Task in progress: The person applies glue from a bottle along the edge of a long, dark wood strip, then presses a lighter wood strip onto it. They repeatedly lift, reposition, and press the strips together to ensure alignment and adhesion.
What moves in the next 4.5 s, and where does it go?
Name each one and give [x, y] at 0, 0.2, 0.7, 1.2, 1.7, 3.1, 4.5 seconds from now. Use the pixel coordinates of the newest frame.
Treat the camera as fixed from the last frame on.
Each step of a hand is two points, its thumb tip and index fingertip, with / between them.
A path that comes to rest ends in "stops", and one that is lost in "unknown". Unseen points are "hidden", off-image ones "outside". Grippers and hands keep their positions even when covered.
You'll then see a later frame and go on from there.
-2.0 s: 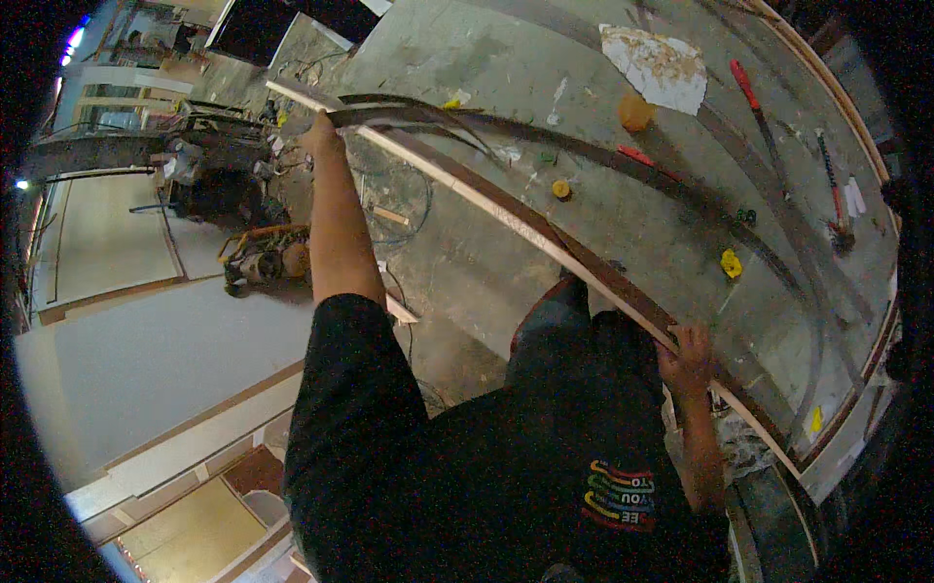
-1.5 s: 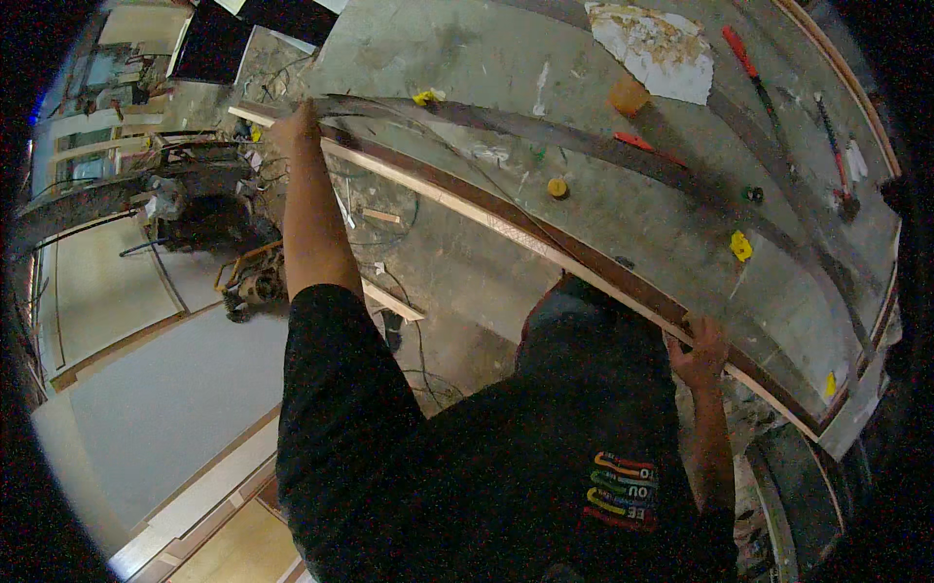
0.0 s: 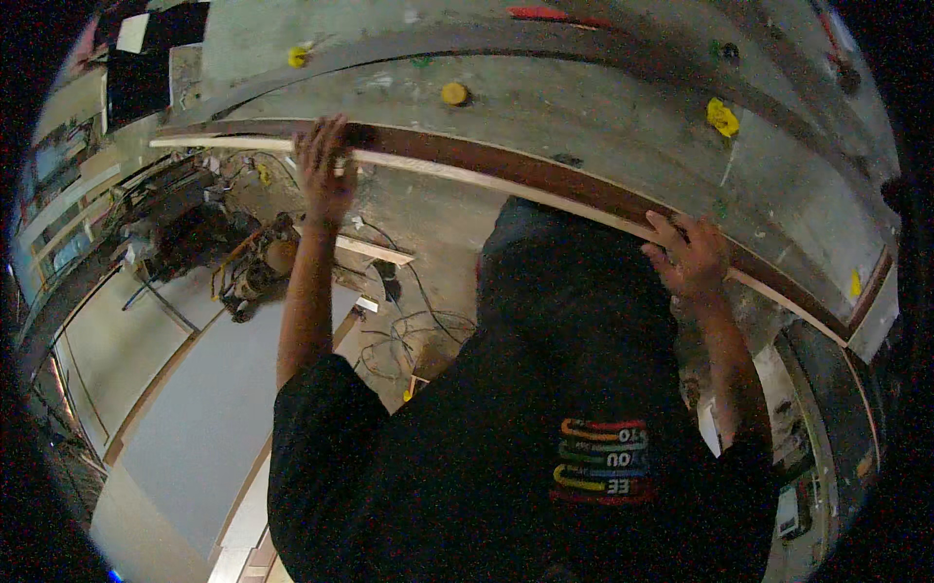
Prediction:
long dark brown veneer strip: [504, 163] [516, 176] [484, 157] [452, 144] [411, 142] [396, 136] [440, 157]
left hand: [362, 153]/[345, 120] [345, 156]/[338, 137] [351, 156]/[347, 132] [377, 163]/[363, 129] [321, 151]/[301, 120] [266, 140]/[247, 121] [293, 157]/[286, 135]
right hand: [647, 244]/[653, 216] [647, 251]/[651, 222] [588, 241]/[595, 193] [408, 160]/[400, 135] [423, 169]/[413, 143] [403, 166]/[397, 135] [451, 187]/[460, 150]

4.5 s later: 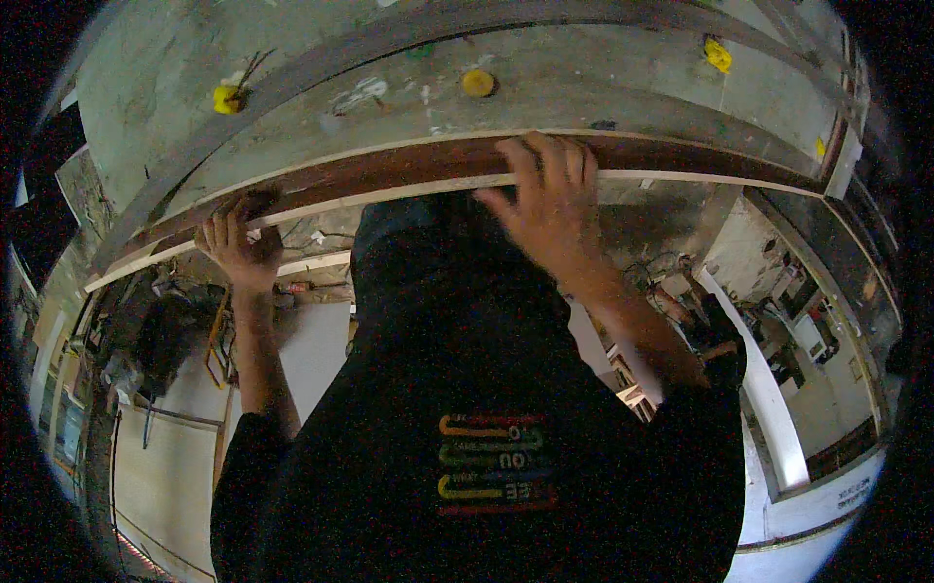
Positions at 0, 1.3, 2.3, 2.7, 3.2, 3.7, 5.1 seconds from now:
long dark brown veneer strip: [460, 157] [577, 157] [730, 166] [742, 170] [643, 158] [652, 143] [573, 94]
yellow cloth scrap: [820, 147] [820, 147] [820, 147] [819, 150] [810, 182] [793, 178] [659, 113]
left hand: [261, 222]/[243, 202] [603, 179]/[617, 156] [726, 185]/[729, 154] [738, 188]/[735, 158] [641, 173]/[636, 144] [519, 120]/[481, 129] [599, 112]/[553, 118]
right hand: [491, 189]/[497, 148] [652, 172]/[659, 157] [815, 187]/[826, 182] [807, 151]/[809, 142] [808, 187]/[807, 184] [788, 171]/[784, 170] [653, 95]/[640, 94]

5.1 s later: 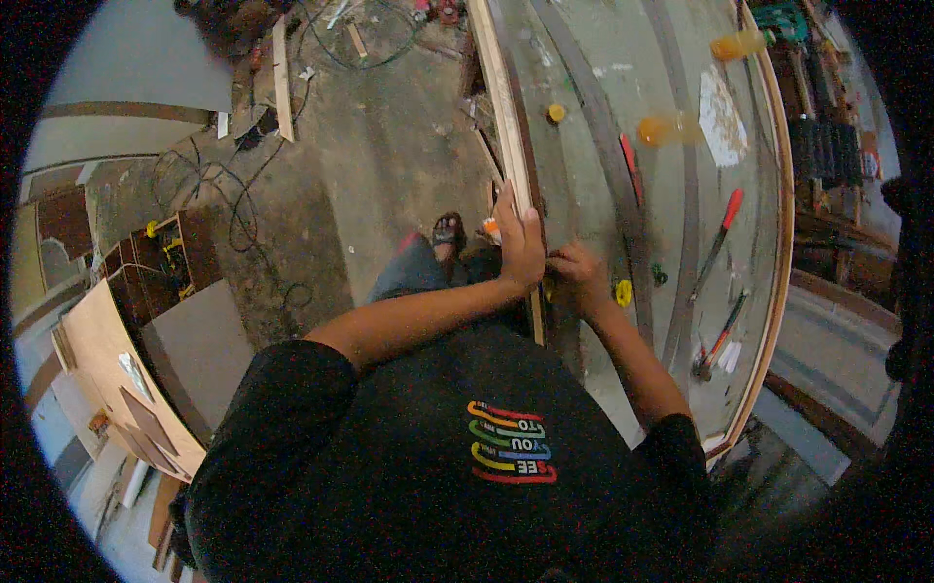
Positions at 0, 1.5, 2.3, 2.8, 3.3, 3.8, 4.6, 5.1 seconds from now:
long dark brown veneer strip: [531, 197] [515, 72] [515, 30] [506, 64] [521, 169] [531, 201] [536, 262] [530, 260]
yellow cloth scrap: [550, 267] [491, 20] outside outside [490, 72] [528, 195] [564, 372] [562, 454]
left hand: [530, 213]/[507, 185] outside outside outside outside [522, 123]/[535, 88] [501, 189]/[516, 165] [482, 157]/[491, 133]
right hand: [549, 274]/[546, 261] [503, 26]/[502, 19] outside outside [500, 87]/[493, 68] [520, 220]/[522, 222] [563, 372]/[557, 381] [555, 441]/[561, 446]

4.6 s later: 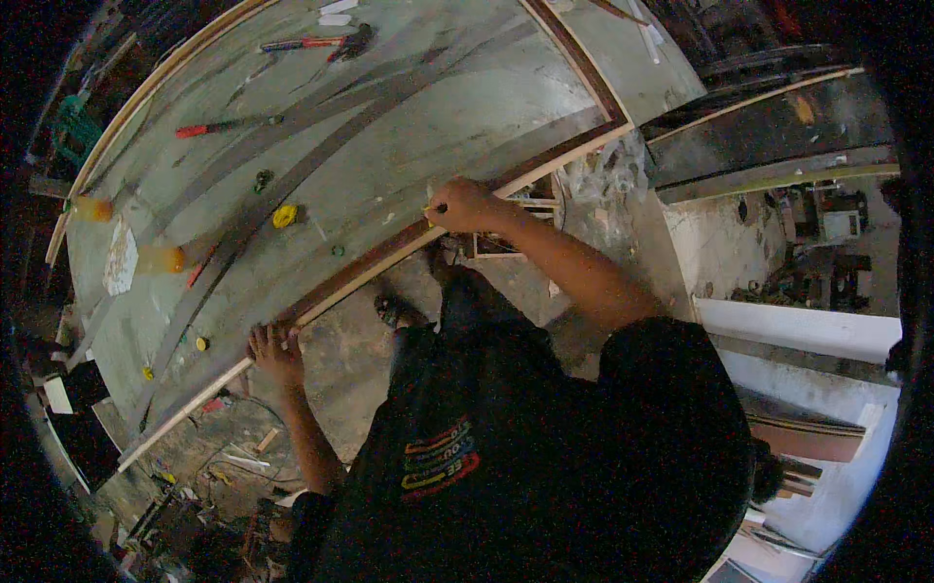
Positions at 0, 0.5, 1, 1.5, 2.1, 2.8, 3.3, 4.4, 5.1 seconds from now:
long dark brown veneer strip: [328, 289] [320, 306] [327, 306] [330, 332] [333, 332] [322, 332] [329, 307] [321, 259] [285, 279]
yellow cloth scrap: [429, 213] [556, 154] [631, 126] [653, 133] [646, 133] [594, 145] [522, 193] [309, 280] [191, 366]
left hand: [291, 330]/[270, 324] [279, 348]/[261, 344] [282, 352]/[257, 345] [277, 349]/[276, 349] [276, 358]/[277, 358] [284, 346]/[283, 342] [286, 311]/[287, 329] [316, 273]/[318, 278] [254, 372]/[261, 367]
right hand: [426, 219]/[444, 215] [544, 165]/[552, 153] [631, 117]/[638, 114] [645, 145]/[653, 143] [654, 139]/[649, 139] [605, 145]/[606, 144] [526, 192]/[527, 188] [310, 280]/[308, 279] [192, 366]/[191, 365]

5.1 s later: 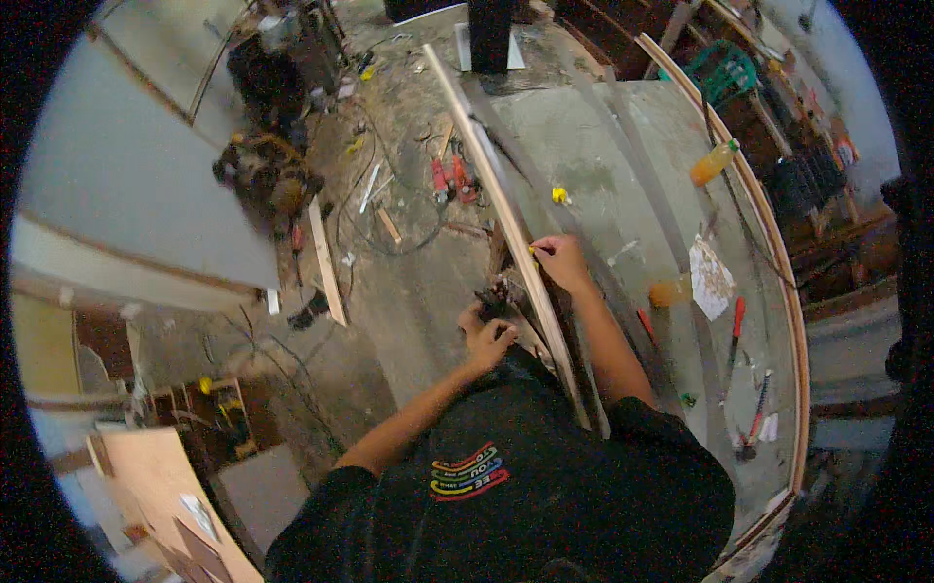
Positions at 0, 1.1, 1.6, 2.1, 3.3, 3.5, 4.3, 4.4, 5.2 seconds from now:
long dark brown veneer strip: [587, 372] [553, 368] stops
yellow cloth scrap: [534, 249] [602, 187] stops
short dark brown veneer strip: [738, 204] [727, 198] [728, 240] [782, 204] [438, 153] [436, 134] [448, 128] stops
left hand: [513, 329]/[510, 329] [402, 205]/[401, 204] [343, 274]/[337, 276] [412, 193]/[411, 191] [412, 71]/[412, 73] [403, 50]/[405, 61] [445, 42]/[438, 34] [444, 46]/[436, 40] [444, 53]/[442, 42]
right hand: [534, 251]/[533, 247] [752, 250]/[766, 245] [760, 321]/[768, 312] [803, 286]/[820, 286] [440, 128]/[446, 123] [443, 118]/[450, 116] [463, 103]/[472, 104] [465, 104]/[474, 105] [469, 123]/[475, 123]

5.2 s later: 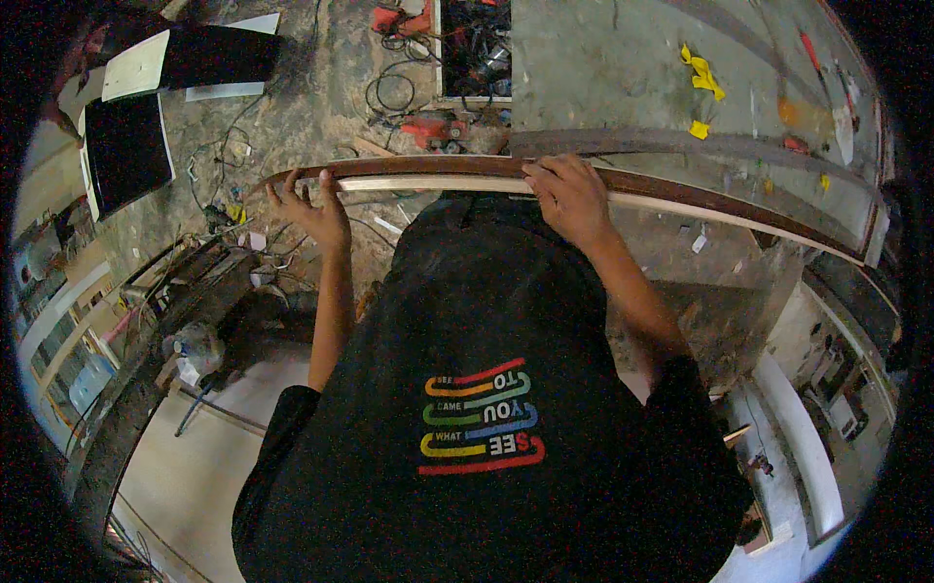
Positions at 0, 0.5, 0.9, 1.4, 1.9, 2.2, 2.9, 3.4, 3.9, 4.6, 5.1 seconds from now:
short dark brown veneer strip: [430, 166] [436, 166] [446, 165] [470, 169] [483, 182] [495, 175] [493, 174] [494, 168] [492, 167] [491, 168] [480, 175]
left hand: [326, 170]/[294, 168] [327, 172]/[301, 168] [327, 173]/[303, 170] [317, 177]/[299, 174] [323, 187]/[314, 176] [360, 174]/[360, 166] [365, 167]/[366, 162] [361, 166]/[358, 163] [363, 166]/[357, 164] [365, 173]/[359, 166] [333, 181]/[308, 181]
right hand: [533, 180]/[529, 168] [534, 181]/[534, 172] [567, 189]/[574, 178] [594, 195]/[596, 184] [597, 206]/[588, 192] [598, 199]/[593, 186] [592, 192]/[592, 182] [585, 177]/[586, 171] [585, 181]/[583, 175] [587, 188]/[581, 178] [565, 195]/[564, 186]

